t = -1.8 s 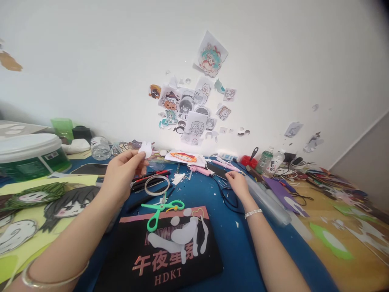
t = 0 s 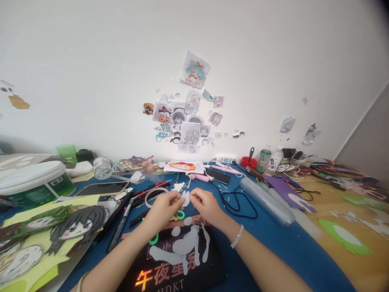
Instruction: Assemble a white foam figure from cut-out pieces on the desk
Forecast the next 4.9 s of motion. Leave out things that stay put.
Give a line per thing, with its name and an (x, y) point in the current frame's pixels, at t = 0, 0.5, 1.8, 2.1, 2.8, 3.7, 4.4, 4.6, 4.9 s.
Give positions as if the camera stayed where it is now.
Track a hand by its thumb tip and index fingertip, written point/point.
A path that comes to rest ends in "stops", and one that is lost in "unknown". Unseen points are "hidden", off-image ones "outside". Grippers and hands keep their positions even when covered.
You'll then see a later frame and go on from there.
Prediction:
white foam torso piece with small tabs: (186, 198) (176, 189) (179, 191) (181, 193) (184, 198) stops
wide curved white foam piece: (182, 246) (182, 246) (189, 189) (187, 193) (186, 205) (184, 201) (183, 205) stops
left hand: (186, 199)/(182, 205) (179, 190)/(174, 196) (180, 193)/(176, 200) (182, 198)/(180, 204) (185, 201)/(181, 207) (186, 197)/(186, 198) (185, 198)/(178, 207) (185, 198)/(179, 206) (186, 199)/(182, 204)
right hand: (191, 196)/(191, 201) (193, 236)/(191, 230) (194, 194)/(197, 194) (189, 199)/(193, 199) (191, 195)/(194, 197) (188, 199)/(189, 196) (190, 198)/(191, 200) (189, 199)/(190, 200) (188, 202)/(190, 200)

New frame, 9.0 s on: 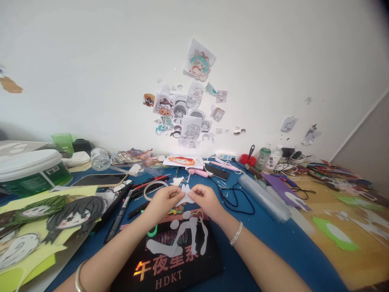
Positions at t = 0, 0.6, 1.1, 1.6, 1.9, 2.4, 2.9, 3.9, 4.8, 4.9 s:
white foam torso piece with small tabs: (186, 191) (185, 194) (180, 186) (179, 184) (180, 185) (181, 185) (182, 186) (184, 187) stops
wide curved white foam piece: (182, 200) (182, 208) (173, 196) (173, 195) (173, 195) (175, 196) (175, 196) (179, 198) stops
short narrow white foam limb piece: (204, 228) (204, 228) (204, 228) (204, 228) (207, 227) (204, 221) (197, 192) (190, 189) stops
left hand: (188, 194)/(180, 201) (188, 199)/(175, 207) (179, 185)/(173, 198) (178, 185)/(172, 197) (178, 185)/(173, 197) (180, 185)/(174, 198) (181, 186)/(178, 197) (185, 188)/(181, 199) stops
right hand: (188, 194)/(191, 196) (188, 198)/(192, 202) (195, 219)/(192, 214) (208, 232)/(202, 230) (208, 236)/(206, 232) (206, 223)/(201, 220) (196, 189)/(198, 190) (189, 191)/(194, 195) (190, 191)/(192, 189) (190, 191)/(192, 189)

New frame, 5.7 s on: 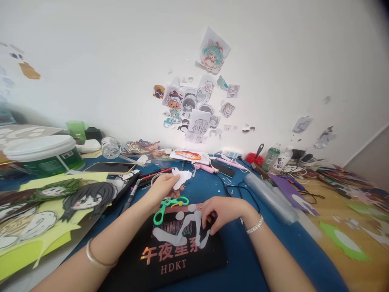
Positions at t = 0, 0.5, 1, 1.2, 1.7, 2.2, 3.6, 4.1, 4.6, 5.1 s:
wide curved white foam piece: (178, 184) (178, 184) (179, 185) (178, 184) (179, 184) (184, 190) stops
slender tapered white foam limb piece: (205, 240) (205, 245) (189, 205) (190, 204) (191, 199) (186, 196) (212, 176) (217, 175) stops
left hand: (184, 175)/(182, 185) (184, 175)/(182, 184) (184, 175)/(183, 186) (184, 175)/(182, 185) (184, 175)/(182, 185) (190, 180)/(183, 192) (187, 178)/(184, 188) stops
right hand: (211, 238)/(205, 233) (212, 248)/(214, 246) (189, 205)/(193, 207) (190, 203)/(191, 201) (189, 202)/(192, 203) (187, 196)/(188, 200) (215, 173)/(214, 176) (219, 172)/(224, 178) (215, 174)/(217, 175) (220, 172)/(218, 169)

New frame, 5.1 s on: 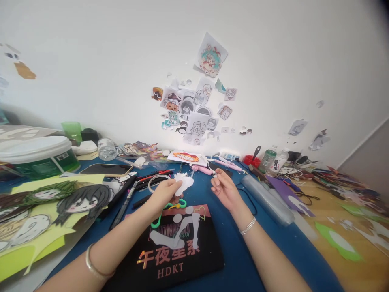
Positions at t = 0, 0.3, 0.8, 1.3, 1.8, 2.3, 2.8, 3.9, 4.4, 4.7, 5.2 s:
white foam torso piece with small tabs: (185, 180) (185, 180) (186, 181) (186, 181) (186, 181) (187, 180) (186, 181) hidden hidden (192, 198) (191, 195)
wide curved white foam piece: (180, 190) (180, 190) (180, 190) (180, 190) (180, 190) (180, 190) (180, 191) hidden hidden (185, 206) (185, 204)
slender tapered white foam limb piece: (215, 176) (214, 174) (208, 184) (207, 193) (202, 191) (200, 196) (199, 199) hidden hidden (195, 202) (196, 199)
left hand: (185, 180)/(181, 193) (185, 181)/(181, 192) (186, 180)/(181, 191) (186, 181)/(181, 192) (186, 181)/(181, 192) (187, 181)/(181, 192) (186, 181)/(182, 192) (192, 211)/(190, 215) (193, 210)/(188, 213) (196, 196)/(191, 208) (194, 192)/(189, 204)
right hand: (217, 174)/(216, 171) (217, 175)/(216, 174) (212, 177)/(211, 174) (206, 182)/(206, 182) (202, 188)/(200, 181) (200, 191)/(198, 181) (199, 191)/(199, 189) (185, 208)/(187, 213) (183, 210)/(180, 213) (198, 203)/(194, 202) (196, 210)/(190, 204)

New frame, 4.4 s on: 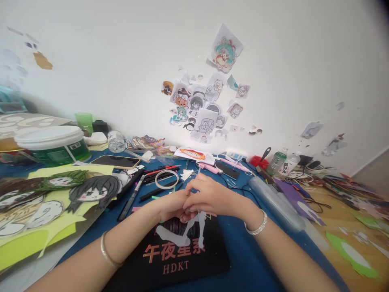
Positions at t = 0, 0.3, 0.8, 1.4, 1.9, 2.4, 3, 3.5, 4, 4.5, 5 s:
slender tapered white foam limb piece: hidden (202, 200) (203, 197) (201, 197) (203, 196) (209, 195) (209, 196) (208, 196) (201, 197) hidden hidden
left hand: (200, 208)/(195, 211) (204, 194)/(198, 206) (202, 190)/(196, 202) (201, 190)/(194, 201) (201, 190)/(195, 201) (203, 190)/(195, 201) (204, 191)/(196, 203) (203, 191)/(196, 203) (204, 192)/(196, 204) (204, 191)/(195, 202) (204, 191)/(193, 202)
right hand: (191, 208)/(187, 210) (205, 201)/(201, 200) (203, 208)/(196, 201) (200, 211)/(195, 202) (201, 211)/(195, 199) (212, 194)/(207, 187) (208, 194)/(212, 199) (208, 195)/(212, 200) (203, 205)/(200, 203) (203, 205)/(197, 202) (199, 207)/(196, 204)

